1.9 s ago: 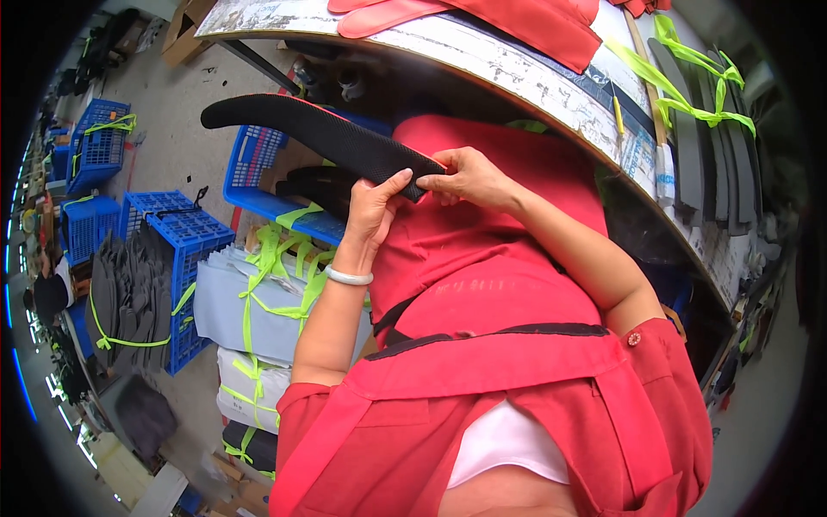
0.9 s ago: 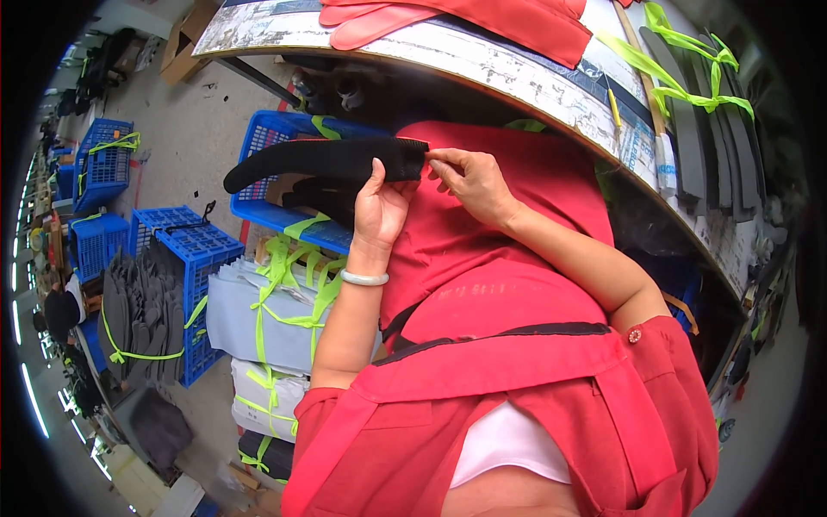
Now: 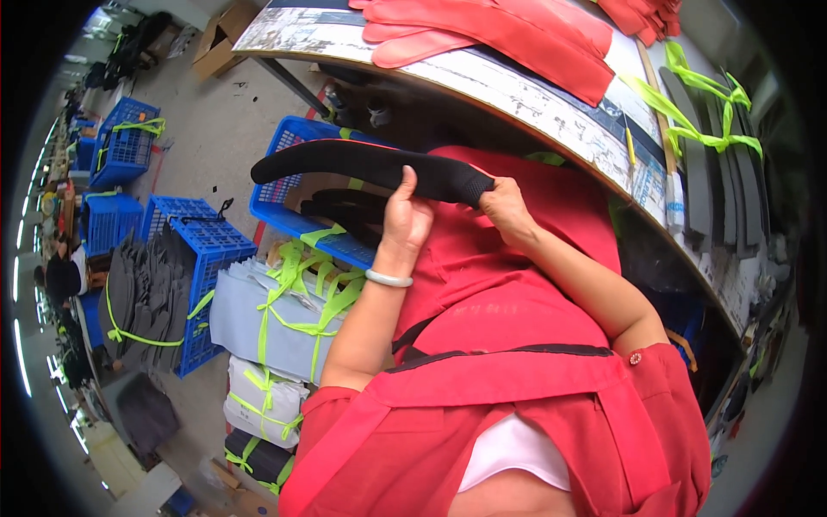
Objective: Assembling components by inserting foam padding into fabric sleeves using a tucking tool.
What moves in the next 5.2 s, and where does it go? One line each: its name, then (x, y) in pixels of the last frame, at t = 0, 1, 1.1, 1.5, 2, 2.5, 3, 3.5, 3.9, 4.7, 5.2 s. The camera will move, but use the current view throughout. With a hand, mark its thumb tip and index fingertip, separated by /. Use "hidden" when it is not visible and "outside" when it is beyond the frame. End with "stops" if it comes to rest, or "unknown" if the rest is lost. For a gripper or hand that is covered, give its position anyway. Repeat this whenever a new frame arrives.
black and red padded strap: (372, 163) (393, 204) (394, 206) (387, 201) (343, 171) (303, 201) (354, 153) (378, 159) stops
red and black fabric sleeve: (498, 30) (498, 30) (498, 30) (498, 30) (498, 30) (498, 30) (498, 30) (498, 30) (487, 36) (498, 114) (483, 113)
grey curved foam strip: (693, 153) (693, 153) (693, 153) (693, 153) (693, 153) (693, 153) (693, 153) (693, 153) (693, 153) (693, 153) (715, 185)
left hand: (406, 167)/(420, 160) (282, 183)/(295, 180) (283, 184)/(294, 181) (292, 187)/(311, 177) (425, 199)/(428, 190) (395, 227)/(391, 224) (398, 195)/(401, 199) (394, 223)/(398, 218) (479, 152)/(483, 145) (466, 77)/(480, 76) (458, 79)/(478, 80)
right hand: (463, 188)/(458, 189) (483, 212)/(482, 200) (482, 217)/(480, 204) (481, 203)/(476, 205) (444, 177)/(451, 186) (440, 208)/(437, 206) (445, 198)/(442, 201) (583, 69)/(597, 45) (554, 95)/(562, 82) (608, 172)/(610, 172) (704, 224)/(727, 215)

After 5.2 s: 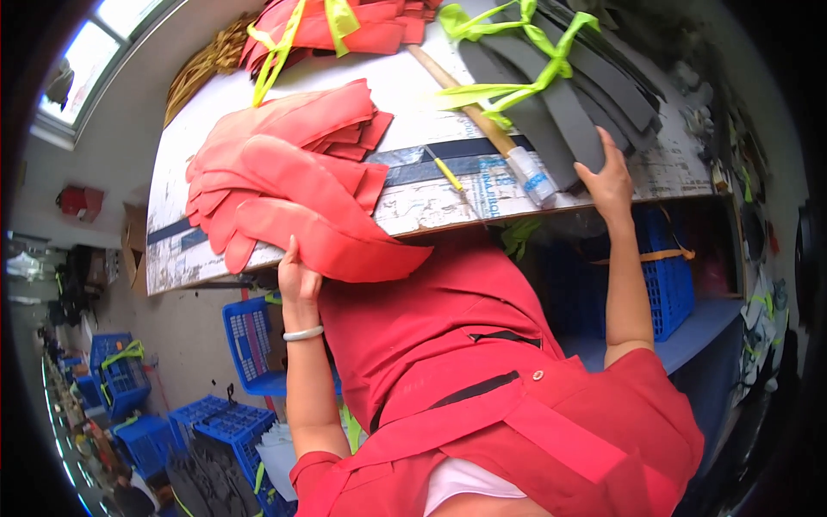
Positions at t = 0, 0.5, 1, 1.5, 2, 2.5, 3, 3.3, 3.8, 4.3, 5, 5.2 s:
red and black fabric sleeve: (329, 242) (338, 256) (343, 267) (337, 271) (281, 266) (312, 303) (362, 326) (307, 294) (306, 296) (307, 303) (352, 293) (349, 290)
grey curved foam strip: (569, 114) (441, 233) (331, 283) (326, 297) (337, 284) (346, 273) (409, 285) (399, 323) (395, 334) (404, 336) (407, 342) (410, 339)
red fabric sleeve: (308, 177) (308, 177) (308, 177) (338, 164) (304, 244) stops
left hand: (290, 236)/(306, 221) (314, 257)/(321, 242) (279, 288)/(291, 274) (279, 294)/(287, 283) (230, 303)/(237, 278) (239, 320)/(252, 297) (254, 322)/(272, 296) (266, 321)/(283, 296) (265, 341)/(286, 299) (272, 346)/(290, 306) (324, 340)/(334, 326) (322, 339)/(331, 327)
right hand: (583, 162)/(601, 130) (437, 313)/(426, 298) (411, 278)/(418, 264) (371, 150)/(375, 135) (365, 301)/(326, 264) (375, 298)/(378, 276) (314, 312)/(335, 301) (319, 326)/(323, 313) (306, 324)/(317, 304) (312, 329)/(321, 311) (325, 351)/(337, 334) (332, 350)/(344, 334)

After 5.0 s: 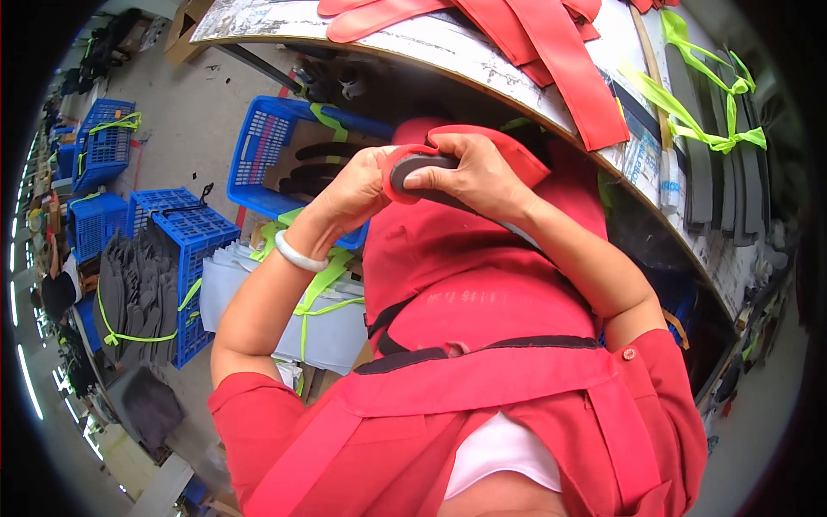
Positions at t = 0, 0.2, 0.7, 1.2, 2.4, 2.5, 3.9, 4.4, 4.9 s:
red and black fabric sleeve: (491, 140) (491, 135) (483, 137) (484, 134) (381, 77) (383, 77) (385, 124) (386, 121) (374, 115)
grey curved foam strip: (514, 230) (522, 229) (516, 230) (519, 233) (528, 255) (532, 235) (533, 243) (533, 243) (524, 230)
left hand: (417, 169)/(433, 160) (413, 166)/(426, 161) (415, 175)/(432, 172) (421, 164)/(425, 156) (359, 106)/(411, 56) (391, 78)/(435, 55) (424, 108)/(439, 109) (421, 115)/(438, 109) (428, 115)/(435, 111)
right hand: (410, 182)/(430, 172) (419, 185)/(439, 177) (422, 190)/(428, 185) (440, 170)/(441, 168) (423, 119)/(420, 65) (427, 99)/(434, 35) (453, 174)/(435, 149) (456, 187)/(433, 151) (449, 179)/(433, 157)

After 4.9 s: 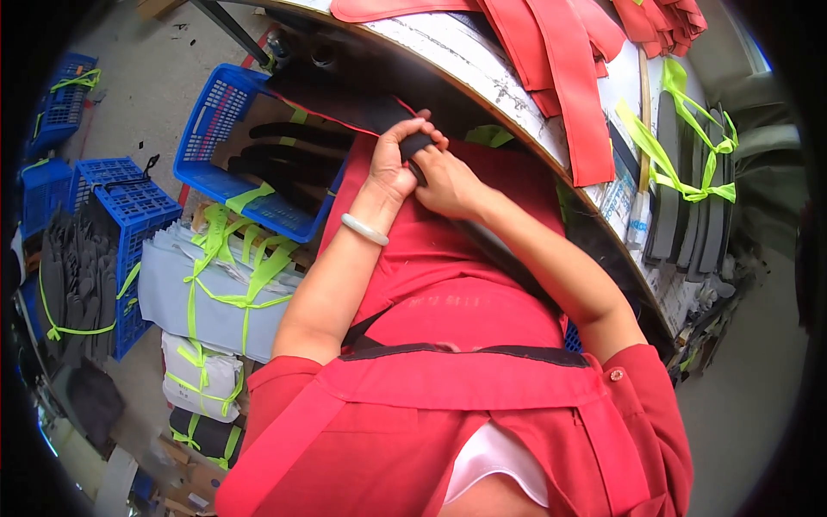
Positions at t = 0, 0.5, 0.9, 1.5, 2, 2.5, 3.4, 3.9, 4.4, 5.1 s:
red and black fabric sleeve: (355, 106) (369, 94) (373, 99) (373, 101) (376, 107) (378, 110) (380, 106) (386, 104) (394, 97) (397, 98)
grey curved foam strip: (498, 251) (499, 252) (488, 250) (439, 199) (422, 181) (434, 194) (415, 169) (430, 189) (418, 169) (423, 171)
left hand: (416, 117)/(423, 112) (415, 115)/(429, 116) (418, 120)/(435, 116) (419, 126)/(429, 119) (422, 123)/(425, 117) (418, 116)/(428, 117) (419, 115)/(423, 115) (416, 114)/(430, 113) (418, 113)/(435, 115) (425, 117)/(441, 119)
right hand: (426, 188)/(411, 162) (436, 196)/(424, 173) (431, 189)/(420, 160) (441, 207)/(423, 171) (435, 191)/(421, 167) (446, 205)/(425, 168) (432, 182)/(419, 159) (444, 196)/(427, 165) (436, 184)/(418, 151) (441, 191)/(423, 155)

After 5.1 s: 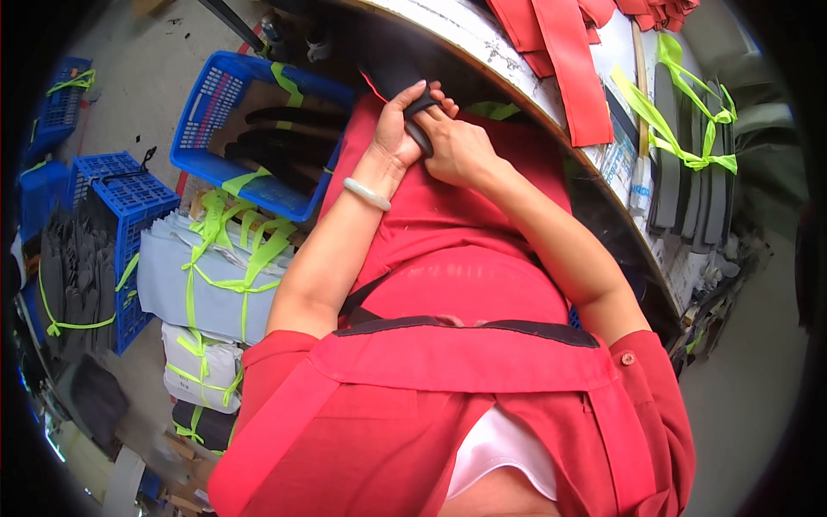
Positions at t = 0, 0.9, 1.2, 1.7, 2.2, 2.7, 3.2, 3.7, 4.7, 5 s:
red and black fabric sleeve: (390, 67) (390, 75) (388, 72) (372, 70) (371, 69) (362, 64) (352, 66) (421, 78) (305, 92) (297, 98)
grey curved foam strip: (419, 137) (424, 153) (410, 130) (402, 139) (400, 138) hidden hidden hidden hidden hidden
left hand: (419, 84)/(434, 86) (417, 88)/(427, 87) (411, 85)/(427, 84) (401, 88)/(407, 82) (387, 80)/(407, 78) (385, 84)/(399, 79) (379, 148)/(398, 141) (414, 229)/(422, 257) (360, 119)/(368, 113) (369, 111)/(374, 104)
right hand: (437, 156)/(418, 121) (450, 164)/(417, 126) (433, 137)/(405, 111) (428, 143)/(410, 131) (433, 141)/(407, 128) (405, 131)/(394, 126) (374, 97)/(364, 98) (410, 72)/(396, 83) (413, 160)/(409, 133) (415, 128)/(422, 115)

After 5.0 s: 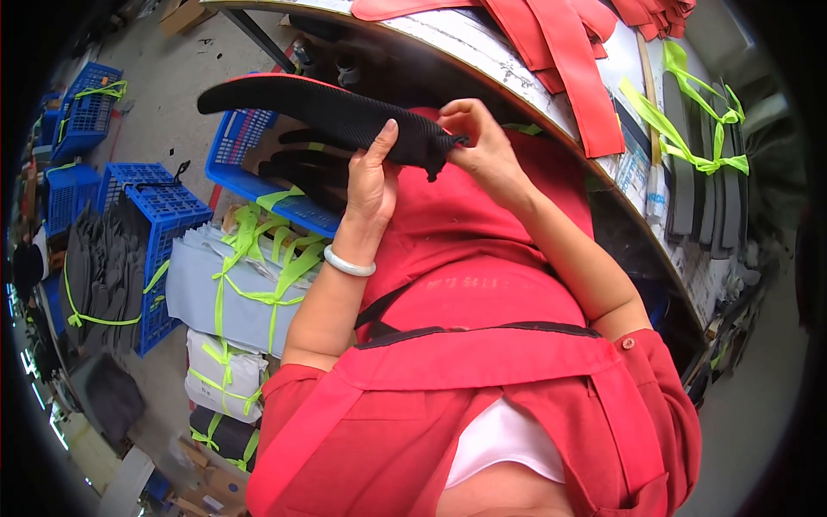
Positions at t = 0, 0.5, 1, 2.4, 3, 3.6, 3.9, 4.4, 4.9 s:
red and black fabric sleeve: (333, 114) (315, 111) (312, 117) (319, 125) (369, 104) (370, 146) (368, 144) (378, 150) (440, 150)
left hand: (399, 127)/(403, 121) (376, 133)/(375, 125) (376, 132)/(373, 124) (411, 153)/(407, 143) (408, 141)/(423, 145) (338, 110)/(333, 103) (325, 105)/(324, 103) (306, 106)/(310, 106) (407, 117)/(398, 107)
right hand: (441, 143)/(447, 131) (445, 177)/(453, 193) (474, 146)/(475, 141) (459, 176)/(472, 188) (453, 144)/(456, 152) (459, 188)/(467, 192) (464, 193)/(470, 196) (471, 197)/(476, 200) (466, 142)/(463, 135)

